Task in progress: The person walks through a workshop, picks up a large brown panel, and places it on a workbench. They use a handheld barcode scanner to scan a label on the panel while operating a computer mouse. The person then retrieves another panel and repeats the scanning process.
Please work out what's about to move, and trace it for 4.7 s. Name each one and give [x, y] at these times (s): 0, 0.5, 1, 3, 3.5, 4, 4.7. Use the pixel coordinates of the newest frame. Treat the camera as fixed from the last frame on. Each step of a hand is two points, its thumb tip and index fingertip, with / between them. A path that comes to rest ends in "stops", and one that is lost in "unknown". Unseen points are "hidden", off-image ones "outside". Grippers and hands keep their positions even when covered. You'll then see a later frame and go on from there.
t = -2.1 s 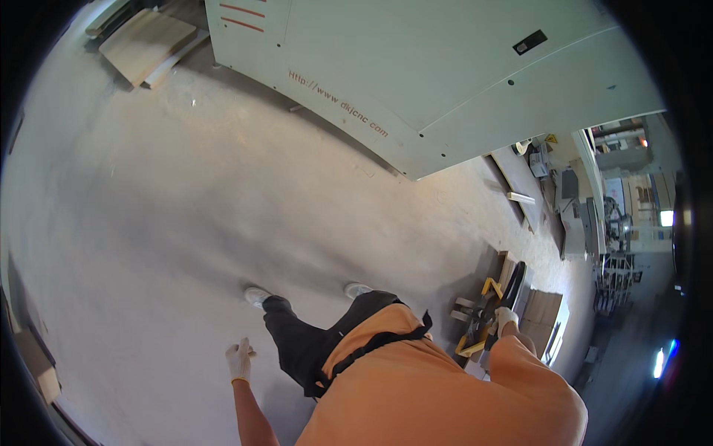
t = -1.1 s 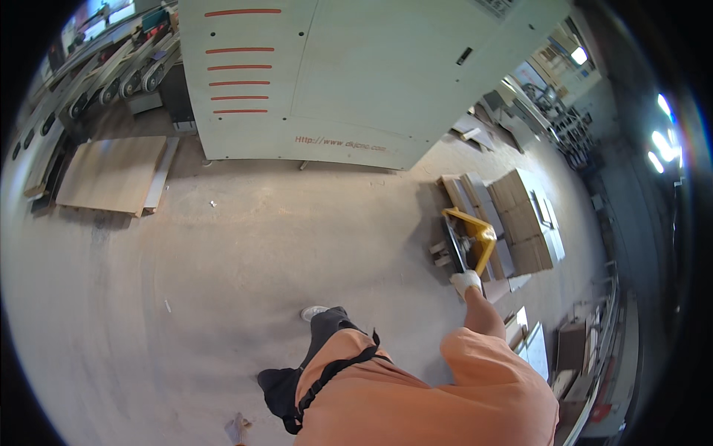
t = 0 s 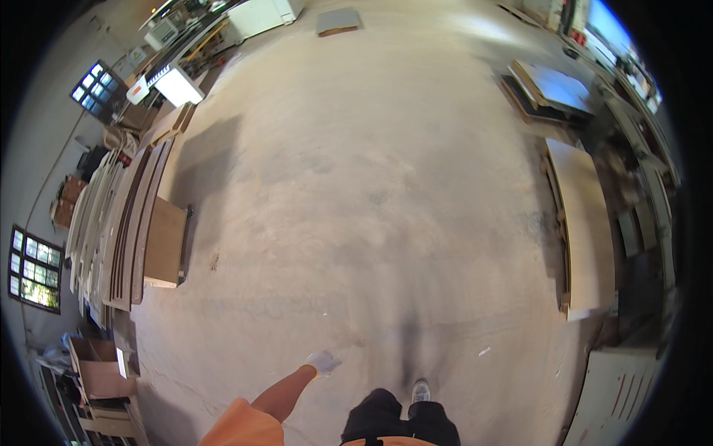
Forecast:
yellow pallet jack loaded with boards: hidden hidden hidden [352, 310] [375, 312] [366, 309] [366, 309]
left hand: [341, 361]/[329, 367] [309, 283]/[305, 293] [285, 228]/[282, 238] [366, 102]/[371, 95] [306, 133]/[323, 131] [227, 156]/[242, 156] [166, 202]/[182, 203]
right hand: [521, 398]/[521, 396] [463, 226]/[466, 227] [421, 168]/[424, 172] [421, 112]/[418, 155] [532, 258]/[560, 307] [222, 164]/[225, 162] [167, 154]/[176, 155]

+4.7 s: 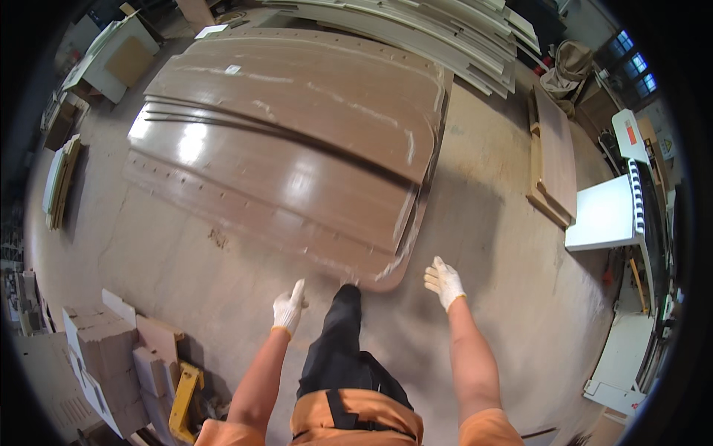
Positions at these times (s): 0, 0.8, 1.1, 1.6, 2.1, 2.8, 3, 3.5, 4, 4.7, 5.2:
cart stacked with brown panels: [284, 162] [318, 169] [319, 172] [323, 171] [320, 176] [326, 172] [330, 176] [331, 172] [331, 153] [314, 165] [310, 150]
left hand: [300, 282]/[301, 299] [315, 279]/[321, 293] [309, 281]/[314, 292] [303, 288]/[309, 298] [314, 297]/[316, 307] [327, 285]/[338, 304] [328, 290]/[343, 309] [341, 292]/[360, 312] [345, 299]/[365, 324] [357, 298]/[380, 322] [365, 304]/[386, 322]
right hand: [436, 256]/[432, 264] [419, 179]/[411, 190] [417, 181]/[414, 195] [416, 193]/[413, 209] [418, 187]/[415, 205] [422, 196]/[419, 202] [423, 197]/[417, 202] [428, 119]/[427, 130] [428, 114]/[424, 126] [432, 117]/[432, 129] [434, 117]/[435, 131]

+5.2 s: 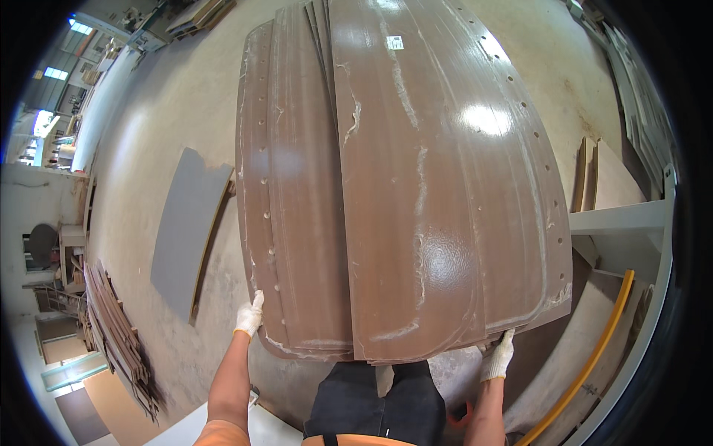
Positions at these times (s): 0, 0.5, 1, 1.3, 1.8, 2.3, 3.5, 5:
cart stacked with brown panels: [379, 190] [375, 153] [366, 138] [314, 131] stops
long brown panel with white label: [410, 162] [410, 162] [410, 162] [410, 162] [400, 162] [416, 163] [560, 354] [570, 395]
left hand: [261, 291]/[261, 308] [262, 303]/[262, 323] [264, 310]/[255, 328] [295, 286]/[285, 299] [377, 321]/[372, 318] [381, 322]/[368, 332] [474, 164]/[452, 132] [614, 400]/[623, 386]
right hand: [513, 326]/[499, 322] [513, 337]/[499, 335] [514, 344]/[497, 346] [507, 356]/[513, 358] [458, 216]/[474, 216] [487, 201]/[491, 222] [535, 445]/[545, 431] outside

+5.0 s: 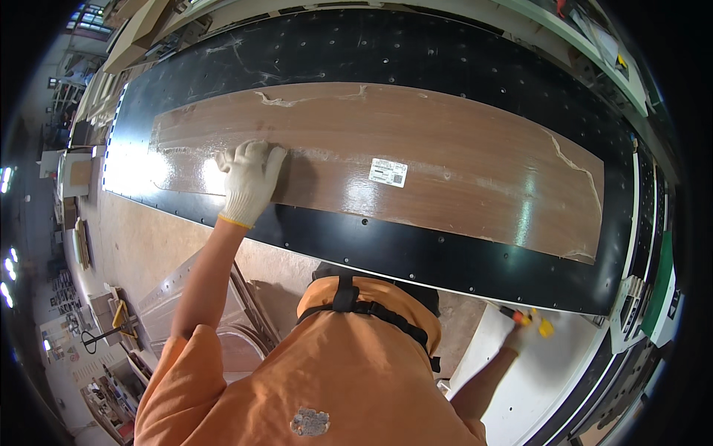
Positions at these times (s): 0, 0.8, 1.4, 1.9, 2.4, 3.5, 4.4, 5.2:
orange and yellow hand tool: [528, 321] [539, 343] hidden hidden hidden hidden hidden hidden
left hand: [279, 154]/[264, 149] [313, 140]/[299, 130] [268, 139]/[258, 135] [369, 97]/[362, 104] [380, 102]/[367, 107] [385, 105]/[371, 107] [378, 104]/[368, 109] [367, 108]/[361, 100]
right hand: [540, 316]/[537, 309] [566, 344]/[559, 334] [568, 308]/[564, 310] outside outside outside outside outside

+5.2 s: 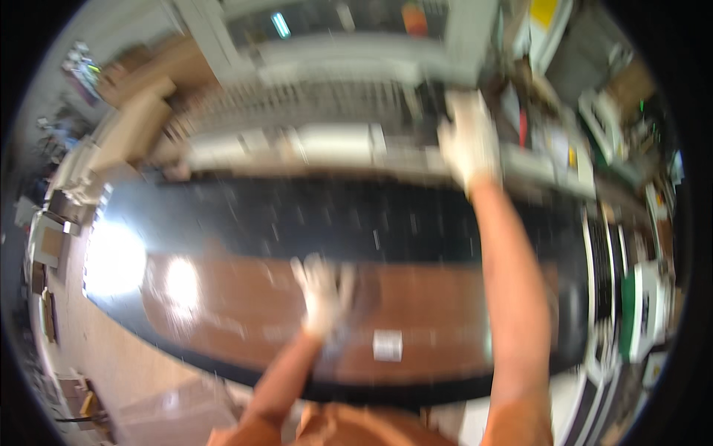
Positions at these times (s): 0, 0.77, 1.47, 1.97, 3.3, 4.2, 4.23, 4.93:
right hand: [446, 125]/[455, 101] [447, 130]/[452, 107] [449, 116]/[454, 100] [450, 115]/[456, 100] [441, 132]/[445, 112] stops

